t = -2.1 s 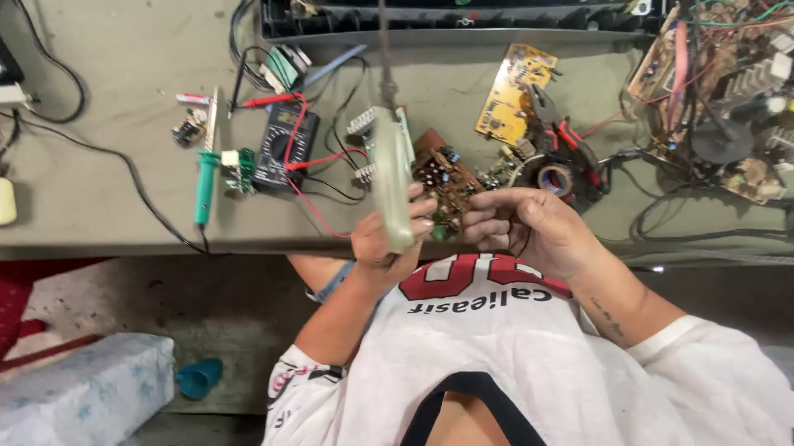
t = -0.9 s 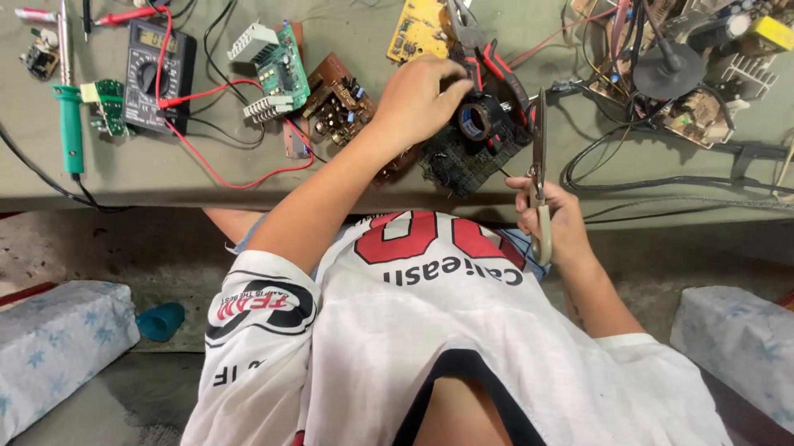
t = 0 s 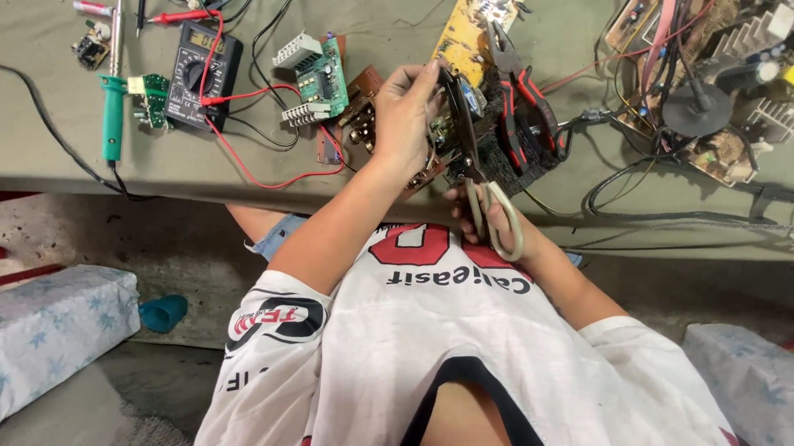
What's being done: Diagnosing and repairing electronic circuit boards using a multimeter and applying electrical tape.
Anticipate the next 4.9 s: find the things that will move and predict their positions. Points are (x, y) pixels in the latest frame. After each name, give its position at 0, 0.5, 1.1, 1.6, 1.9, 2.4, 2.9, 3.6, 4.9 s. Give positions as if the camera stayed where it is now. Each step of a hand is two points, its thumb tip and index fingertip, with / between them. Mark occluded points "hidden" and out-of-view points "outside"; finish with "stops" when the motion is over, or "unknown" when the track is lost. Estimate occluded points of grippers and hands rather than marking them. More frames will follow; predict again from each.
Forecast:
scissors with pale handles: (479, 177) (486, 173) (478, 172) (477, 162) (481, 163) (487, 172) (498, 174) (502, 178) (506, 185)
roll of black electrical tape: (462, 94) (471, 64) (477, 71) (484, 69) (490, 69) (496, 73) (503, 77) (488, 97) (514, 101)
thin white wire: (431, 134) (430, 124) (430, 113) (436, 125) (437, 124) (437, 130) (441, 133) hidden hidden
left hand: (433, 66)/(434, 78) (434, 66)/(433, 79) (424, 62)/(427, 72) (432, 73)/(433, 86) (435, 73)/(437, 84) (436, 75)/(438, 89) (446, 81)/(446, 95) (455, 86)/(456, 99) (458, 96)/(453, 114)
right hand: (495, 205)/(449, 195) (503, 193)/(458, 190) (490, 193)/(451, 191) (489, 179)/(447, 184) (495, 183)/(459, 194) (498, 191)/(468, 203) (499, 186)/(470, 204) (529, 206)/(466, 197) (527, 220)/(467, 197)

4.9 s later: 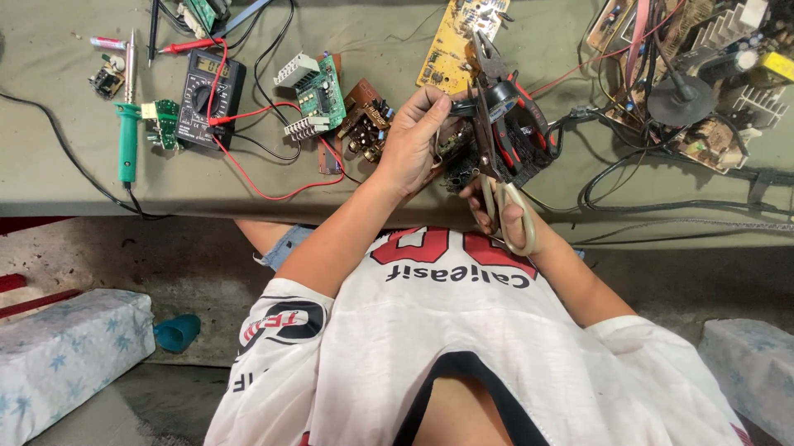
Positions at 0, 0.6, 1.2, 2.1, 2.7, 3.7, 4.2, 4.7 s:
scissors with pale handles: (495, 177) (498, 176) (499, 178) (549, 121) (518, 71) (526, 82) stops
roll of black electrical tape: (499, 100) (501, 102) (502, 104) (501, 170) stops
short strip of black tape: hidden hidden hidden (453, 95) (462, 111) (482, 150) (481, 152) (485, 157)
left hand: (445, 98)/(442, 116) (446, 99)/(447, 112) (445, 100)/(449, 113) (434, 111)/(442, 98) (448, 134)/(452, 115) (469, 147)/(469, 143) (467, 147)/(470, 153) (475, 168)/(474, 170)
right hand: (519, 211)/(463, 196) (525, 207)/(467, 199) (520, 209)/(472, 204) (526, 141)/(521, 137) (542, 91)/(568, 62) (479, 168)/(488, 145) (484, 159)/(489, 153) (484, 161)/(487, 146)

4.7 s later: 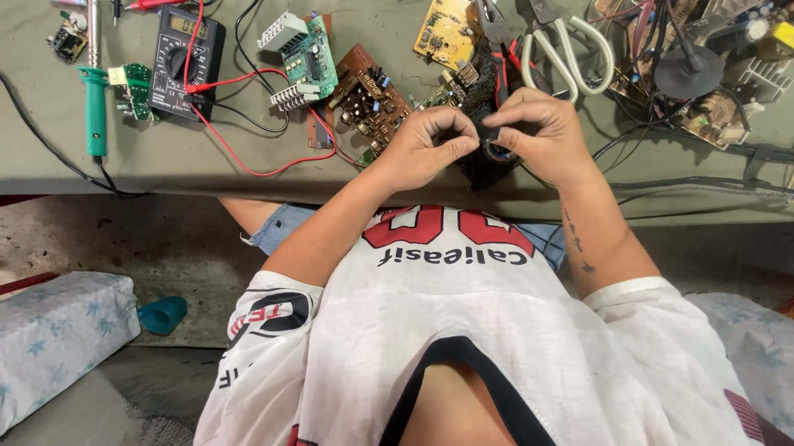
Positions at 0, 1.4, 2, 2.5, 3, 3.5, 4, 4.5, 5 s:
short strip of black tape: (486, 130) (501, 145) (497, 146) (493, 135) (489, 127) (490, 125) (491, 132) (496, 134) (494, 140)
thin white wire: hidden (488, 153) (483, 140) (479, 129) hidden hidden hidden (458, 134) hidden
left hand: (477, 140)/(476, 143) (493, 151)/(489, 148) (491, 149)/(486, 147) (480, 127)/(480, 127) (475, 123)/(482, 118) (475, 124)/(483, 119) (477, 123)/(482, 127) (485, 130)/(486, 125) (489, 135)/(491, 140)
right hand: (485, 134)/(488, 118) (500, 131)/(511, 148) (501, 141)/(502, 143) (485, 149)/(512, 110) (515, 123)/(489, 138) (490, 131)/(492, 144) (481, 137)/(487, 139) (486, 138)/(494, 134) (490, 136)/(490, 136)

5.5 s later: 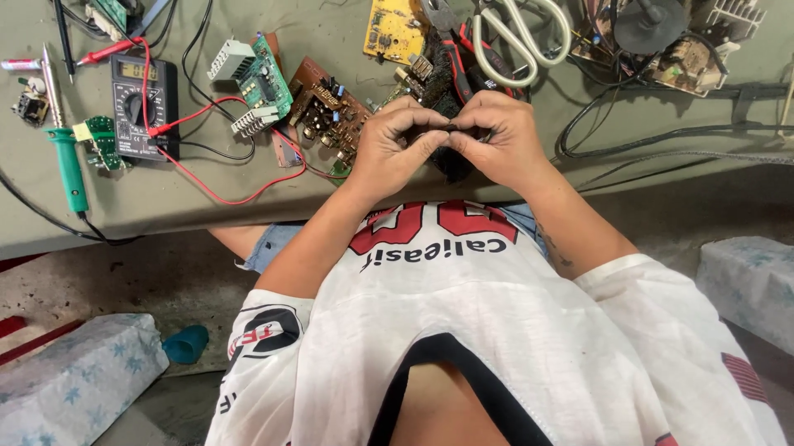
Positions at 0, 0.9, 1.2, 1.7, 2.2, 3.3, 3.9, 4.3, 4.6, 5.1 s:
short strip of black tape: (452, 128) (456, 125) (455, 120) (461, 112) (457, 124) (456, 122) (450, 121) (452, 126) stops
left hand: (446, 131)/(446, 122) (428, 117)/(427, 108) (435, 125)/(434, 123) (440, 127)/(443, 121) (441, 130)/(444, 125) (432, 121)/(435, 122) (431, 120)/(435, 119) (434, 120)/(436, 124) (439, 125)/(440, 133) (441, 130)/(440, 139)
right hand: (444, 130)/(448, 128) (461, 121)/(457, 124) (470, 101)/(459, 128) (461, 113)/(467, 126) (462, 114)/(465, 131) (463, 120)/(462, 101) (452, 127)/(456, 133) (451, 130)/(456, 131) (458, 118)/(457, 118) (449, 131)/(457, 118)

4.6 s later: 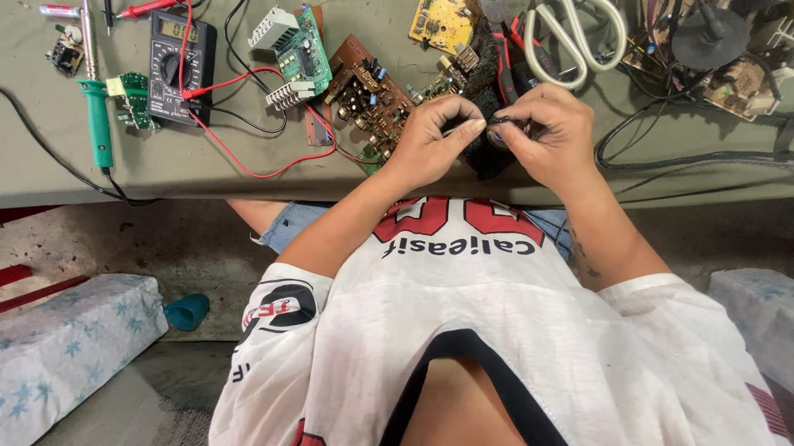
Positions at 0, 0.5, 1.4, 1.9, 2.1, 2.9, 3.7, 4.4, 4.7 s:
short strip of black tape: (496, 120) (494, 125) (493, 114) (495, 125) (496, 133) (492, 126) hidden hidden (485, 136)
right hand: (499, 115)/(499, 115) (488, 127)/(499, 114) (488, 124)/(492, 114) (489, 128)/(493, 120) (487, 133)/(491, 127) (501, 122)/(496, 131) (497, 112)/(507, 131) (485, 127)/(493, 139) (488, 139)/(487, 137)

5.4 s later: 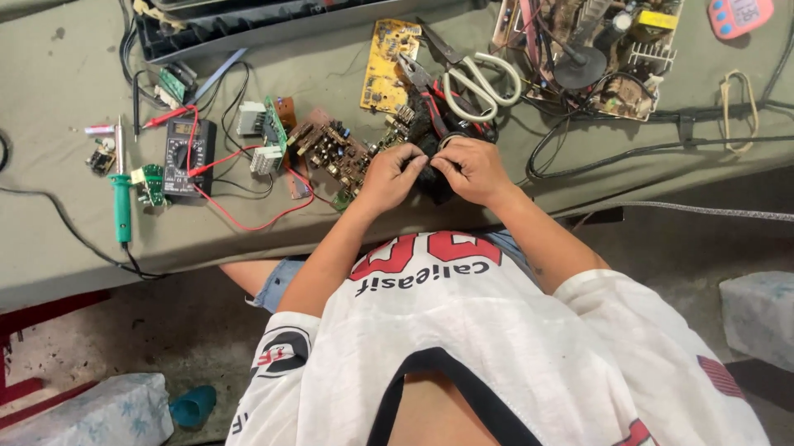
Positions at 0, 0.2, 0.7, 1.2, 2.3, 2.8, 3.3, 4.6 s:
thin white wire: hidden hidden hidden hidden (392, 149) (341, 151) (359, 139) (389, 153)
left hand: (422, 156)/(426, 161) (424, 155)/(426, 160) (425, 153)/(427, 158) (423, 155)/(425, 157) (396, 141)/(409, 142) (337, 135)/(356, 134) (364, 137)/(375, 129) (393, 151)/(403, 143)
right hand: (434, 154)/(435, 163) (431, 156)/(433, 157) (433, 152)/(435, 160) (429, 151)/(435, 160) (444, 134)/(453, 141) (444, 131)/(450, 140) (432, 122)/(442, 130) (395, 139)/(398, 142)

